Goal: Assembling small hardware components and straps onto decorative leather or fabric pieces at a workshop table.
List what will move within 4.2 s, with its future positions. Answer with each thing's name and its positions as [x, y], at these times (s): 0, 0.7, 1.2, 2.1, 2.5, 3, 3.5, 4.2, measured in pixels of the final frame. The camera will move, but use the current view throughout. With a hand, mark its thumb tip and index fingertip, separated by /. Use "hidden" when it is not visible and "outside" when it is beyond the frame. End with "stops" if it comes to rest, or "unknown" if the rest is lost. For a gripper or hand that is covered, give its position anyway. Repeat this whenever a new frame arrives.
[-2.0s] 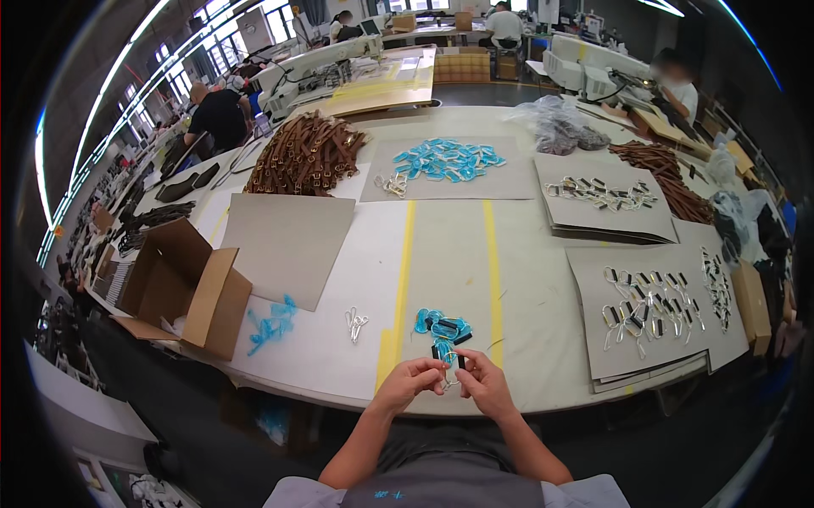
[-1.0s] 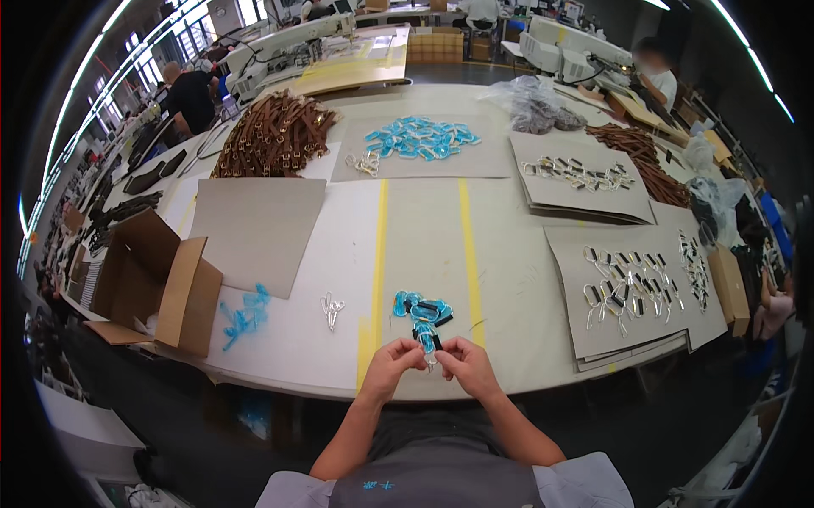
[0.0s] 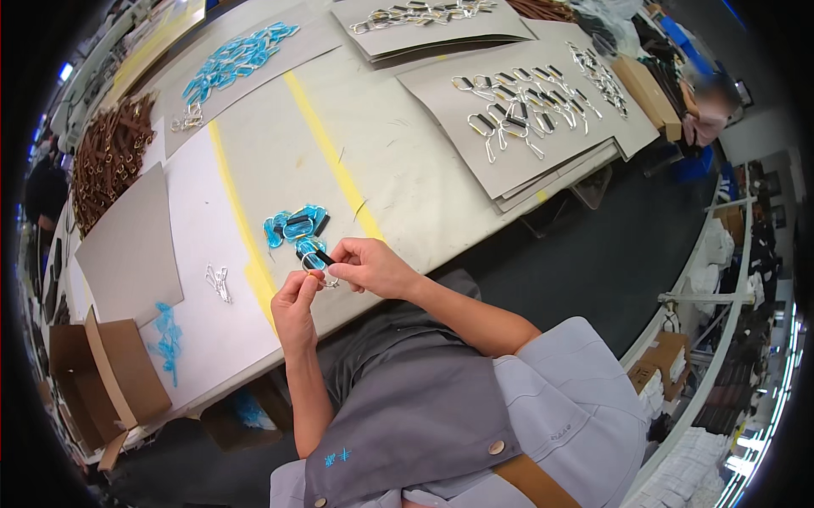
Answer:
oval metal ring with black tab and snap hook: [318, 264] [500, 121] hidden hidden hidden hidden hidden hidden
oval metal ring with black tab: hidden [312, 253] [312, 253] [324, 246] [321, 248] [323, 258] [327, 269] [330, 271]
blue protective film: hidden [314, 249] [314, 249] [325, 243] [318, 244] [321, 254] [326, 267] [328, 268]
left hand: [312, 278]/[320, 273] [338, 257]/[343, 255] [347, 256]/[352, 272] [294, 259]/[294, 254] [314, 258]/[310, 248] [313, 263]/[313, 252] [318, 269]/[312, 268] [324, 270]/[318, 269]
right hand: [333, 271]/[335, 269] [502, 114]/[502, 118] [428, 121]/[430, 117] [334, 235]/[336, 229] [335, 246]/[337, 235] [333, 260]/[337, 258] [334, 258]/[341, 266] [332, 268]/[341, 273]

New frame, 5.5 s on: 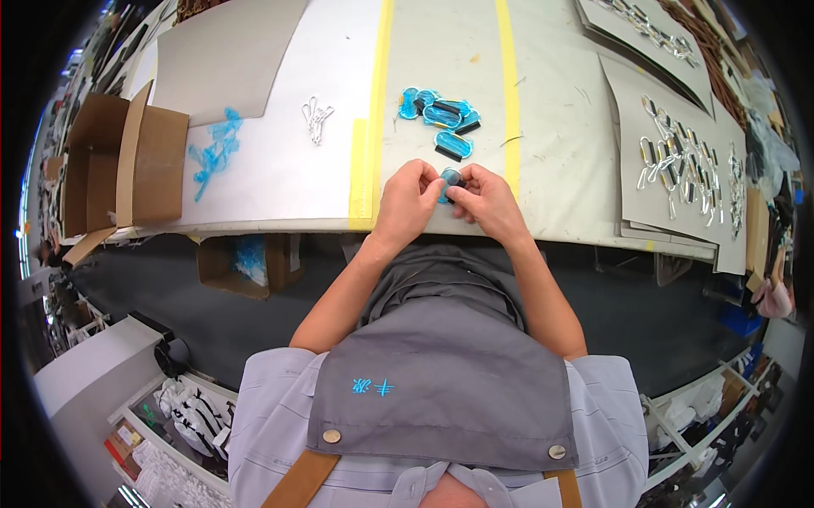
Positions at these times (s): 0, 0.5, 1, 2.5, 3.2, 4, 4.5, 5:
oval metal ring with black tab: [449, 184] [452, 180] [447, 185] [512, 144] [495, 170] [454, 183] [451, 178] [473, 161]
blue protective film: [449, 180] [451, 177] [444, 186] [390, 232] [239, 265] hidden hidden hidden
left hand: [440, 184]/[432, 181] [442, 177]/[435, 178] [433, 172]/[429, 176] [386, 217]/[389, 228] [229, 251]/[235, 253] [427, 185]/[445, 199] [448, 188]/[451, 195] [327, 97]/[314, 102]
right hand: [449, 189]/[453, 188] [456, 182]/[457, 182] [450, 180]/[456, 184] [514, 148]/[511, 144] [494, 175]/[489, 165] [471, 180]/[459, 172] [460, 185]/[458, 188] [486, 159]/[483, 166]

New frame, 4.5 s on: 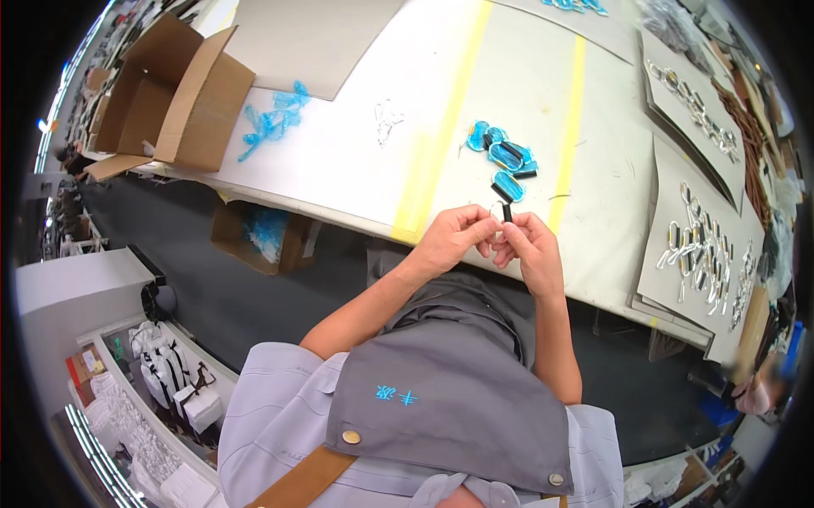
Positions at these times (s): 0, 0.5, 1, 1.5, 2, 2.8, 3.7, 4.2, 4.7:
oval metal ring with black tab: [501, 216] [525, 206] [520, 217] [516, 218] [519, 221] [510, 215] [506, 197] [518, 194] [499, 209]
silver snap hook: hidden hidden hidden [385, 126] [381, 132] [399, 125] [469, 180] [511, 208] [494, 230]
left hand: [497, 224]/[496, 231] [402, 103]/[387, 103] [396, 107]/[387, 112] [382, 131]/[370, 128] [372, 130]/[365, 133] [399, 115]/[398, 114] [469, 167]/[484, 173] [500, 207]/[507, 200] [491, 215]/[498, 208]
right hand: [507, 225]/[504, 227] [537, 208]/[533, 214] [530, 221]/[529, 227] [525, 223]/[525, 229] [528, 225]/[526, 231] [519, 221]/[520, 225] [515, 207]/[512, 209] [525, 206]/[522, 208] [502, 222]/[506, 225]

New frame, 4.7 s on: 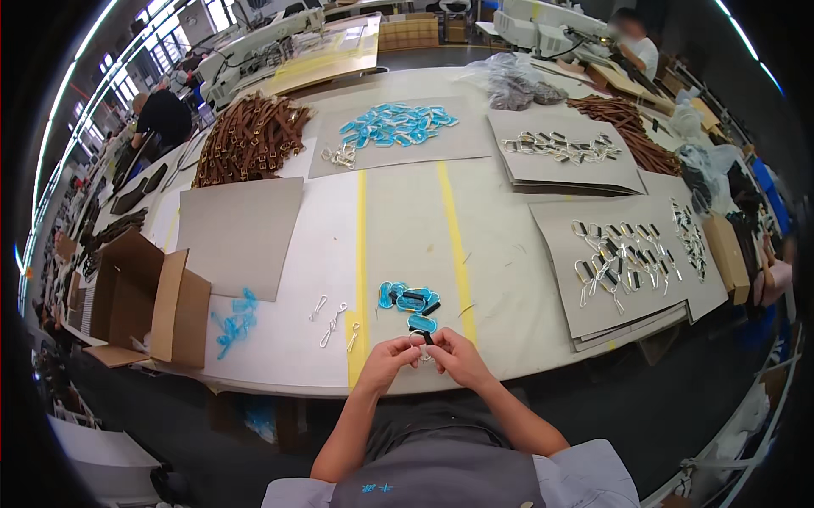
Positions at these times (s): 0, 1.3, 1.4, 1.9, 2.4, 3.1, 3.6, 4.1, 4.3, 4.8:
oval metal ring with black tab: [422, 342] [432, 346] [428, 343] [431, 334] [423, 332] [418, 335] [423, 330] [590, 254] [584, 247] hidden
silver snap hook: [425, 358] [433, 360] [431, 357] [433, 351] [424, 352] [419, 352] [424, 347] [588, 278] hidden hidden
right hand: [428, 350]/[433, 351] [438, 351]/[439, 350] [437, 350]/[439, 349] [438, 344]/[439, 342] [430, 343]/[434, 344] [429, 344]/[431, 345] [436, 338]/[438, 339] [583, 253]/[584, 253] [596, 237]/[599, 232] [426, 307]/[436, 289]

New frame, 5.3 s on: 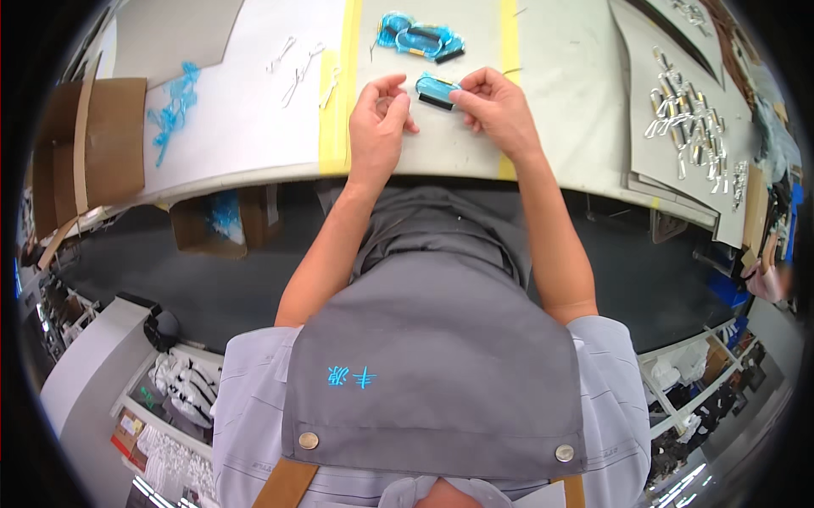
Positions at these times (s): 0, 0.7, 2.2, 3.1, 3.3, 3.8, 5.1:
oval metal ring with black tab: [439, 93] [441, 109] [447, 108] [440, 108] [471, 88] [424, 102] [406, 98]
blue protective film: [439, 89] [441, 105] [444, 106] [432, 107] [410, 83] [354, 96] [397, 97]
left hand: [408, 96]/[408, 84] [425, 108]/[424, 94] [434, 106]/[431, 113] [409, 86]/[407, 86] [358, 71]/[360, 66] [265, 90]/[272, 75] [402, 121]/[395, 119]
right hand: [452, 94]/[461, 93] [448, 114]/[447, 114] [449, 113]/[447, 114] [442, 114]/[446, 120] [463, 96]/[457, 99] [438, 105]/[437, 107] [415, 97]/[412, 107]

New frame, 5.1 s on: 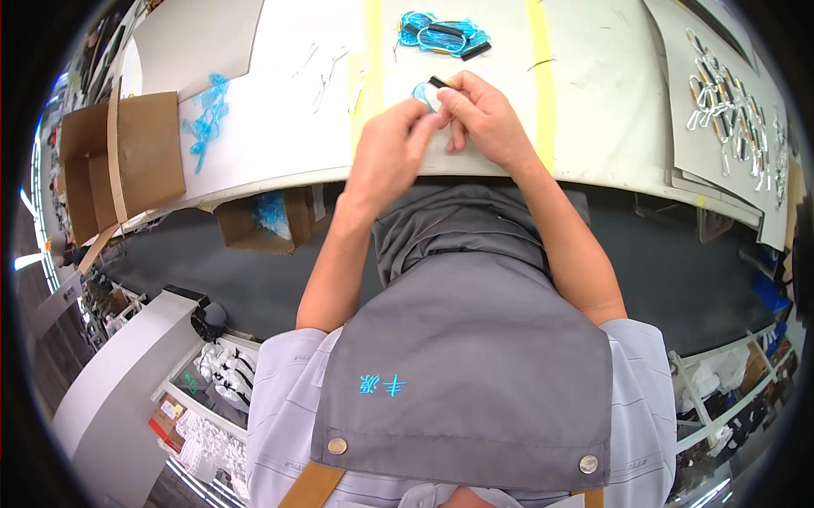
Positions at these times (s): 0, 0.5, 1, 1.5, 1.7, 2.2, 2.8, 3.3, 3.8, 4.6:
oval metal ring with black tab: [432, 95] [461, 89] [434, 97] [439, 101] [442, 99] [434, 91] [439, 92] [441, 95] stops
blue protective film: [424, 95] [256, 79] [197, 100] hidden hidden hidden hidden hidden hidden hidden
left hand: [431, 120]/[425, 117] [241, 92]/[259, 85] [200, 99]/[188, 96] [401, 90]/[412, 104] [419, 93]/[436, 105] [423, 106]/[421, 83] [427, 97]/[435, 98] [433, 103]/[440, 109] [445, 102]/[444, 102] [448, 102]/[446, 108]
right hand: [443, 93]/[442, 104] [460, 89]/[455, 98] [459, 93]/[439, 90] [454, 96]/[439, 85] [458, 103]/[444, 86] [458, 101]/[451, 74] [450, 104]/[452, 107] [459, 91]/[460, 97] stops

